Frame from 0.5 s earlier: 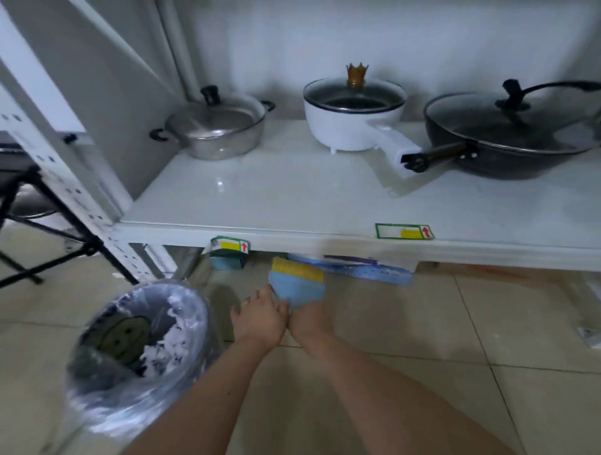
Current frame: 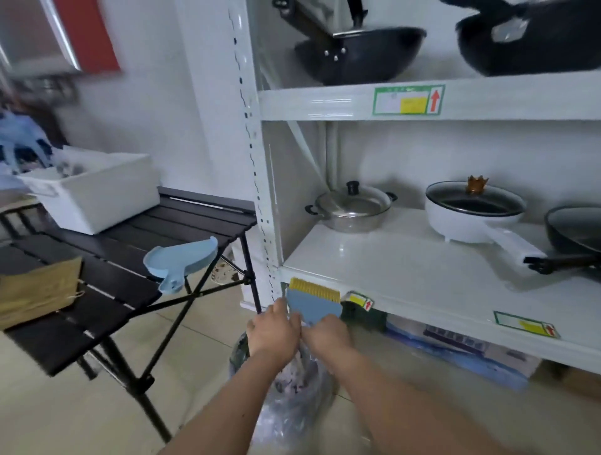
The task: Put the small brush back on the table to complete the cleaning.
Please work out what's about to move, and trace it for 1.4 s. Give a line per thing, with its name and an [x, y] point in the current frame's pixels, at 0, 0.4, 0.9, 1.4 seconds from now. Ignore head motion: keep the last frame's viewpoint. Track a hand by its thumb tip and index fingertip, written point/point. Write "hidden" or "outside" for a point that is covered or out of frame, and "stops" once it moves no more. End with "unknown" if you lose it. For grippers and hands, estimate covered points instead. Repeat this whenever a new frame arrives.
small blue brush with yellow bristles: [313, 302] [224, 249] [167, 247] [172, 254]
left hand: [294, 310]/[285, 301] [202, 250]/[196, 243] [149, 269]/[154, 269] [168, 282]/[175, 272]
right hand: [300, 320]/[308, 330] [216, 275]/[223, 284] [152, 264]/[174, 263] [173, 275]/[178, 276]

